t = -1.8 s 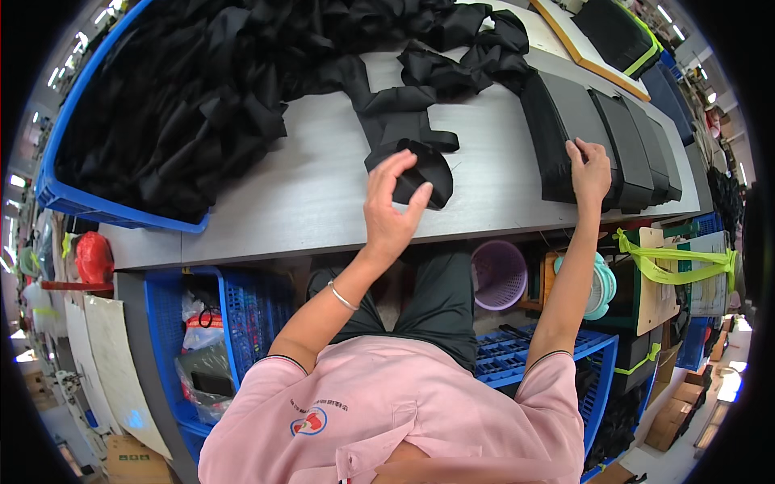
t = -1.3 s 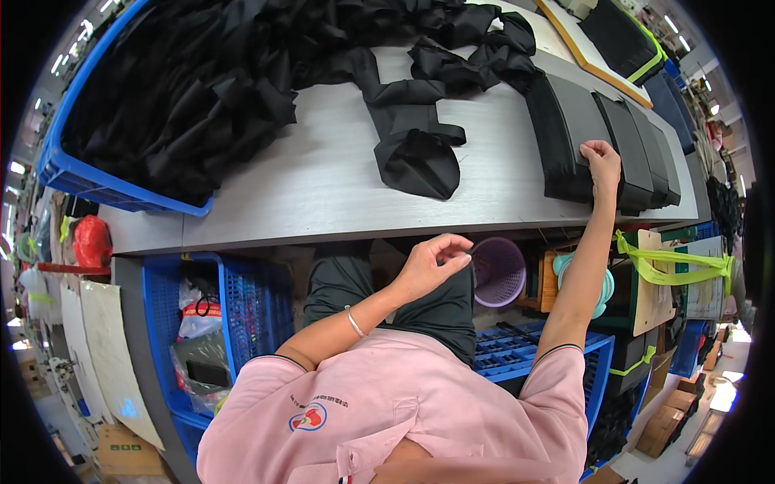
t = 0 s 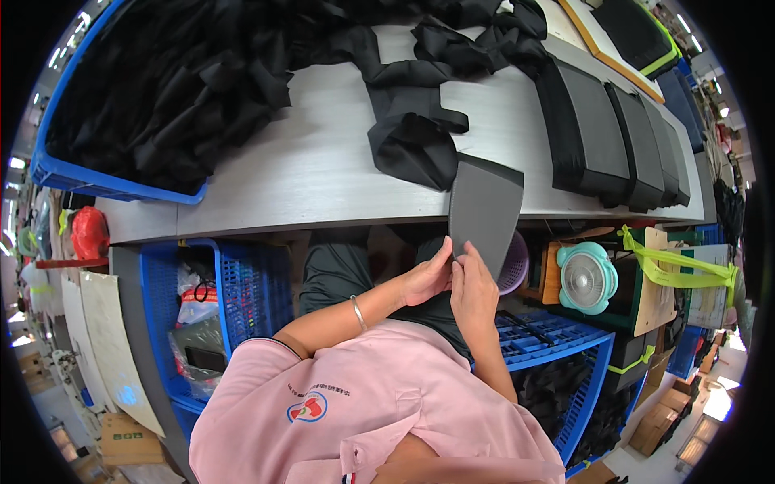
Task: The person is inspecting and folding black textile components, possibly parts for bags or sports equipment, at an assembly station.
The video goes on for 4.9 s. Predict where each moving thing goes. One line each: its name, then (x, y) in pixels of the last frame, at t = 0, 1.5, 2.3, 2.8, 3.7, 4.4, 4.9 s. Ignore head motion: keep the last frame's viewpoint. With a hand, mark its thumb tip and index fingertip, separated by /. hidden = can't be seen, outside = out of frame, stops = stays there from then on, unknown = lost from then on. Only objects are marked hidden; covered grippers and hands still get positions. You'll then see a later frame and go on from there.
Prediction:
black fabric sleeve with strap loop: (412, 123) (414, 116) (444, 171) (467, 159) (470, 177) (487, 175) (472, 179)
dark gray foam sheet: (484, 213) (433, 210) hidden hidden hidden hidden hidden
left hand: (447, 236)/(477, 251) (389, 167)/(394, 154) (430, 249)/(463, 237) (426, 243)/(428, 195) (434, 245)/(463, 211) (420, 239)/(431, 204) (407, 237)/(419, 230)
right hand: (456, 264)/(461, 260) (454, 239)/(452, 216) (440, 224)/(441, 208) (480, 196)/(469, 182) (486, 207)/(469, 196) (477, 213)/(471, 197) (434, 219)/(438, 212)

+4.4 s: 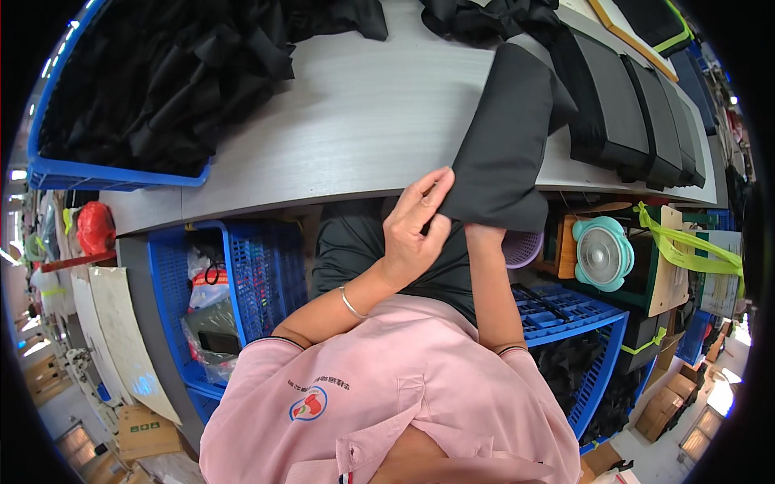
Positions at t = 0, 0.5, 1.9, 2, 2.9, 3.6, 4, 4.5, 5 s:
black fabric sleeve with strap loop: (505, 143) (489, 148) (445, 129) (443, 126) (444, 183) (439, 221) (458, 190) (450, 138) (444, 160)
left hand: (436, 210)/(447, 173) (422, 209)/(434, 201) (489, 206)/(490, 204) (485, 212)/(485, 211) (412, 179)/(422, 172) (428, 214)/(426, 190) (424, 199)/(428, 184) (408, 146)/(398, 135) (451, 168)/(463, 140)
right hand: (495, 183)/(488, 166) (450, 189)/(453, 182) (424, 199)/(429, 177) (426, 202)/(429, 181) (490, 206)/(501, 190) (458, 223)/(464, 222) (491, 194)/(491, 192) (498, 151)/(506, 145) (502, 183)/(512, 171)

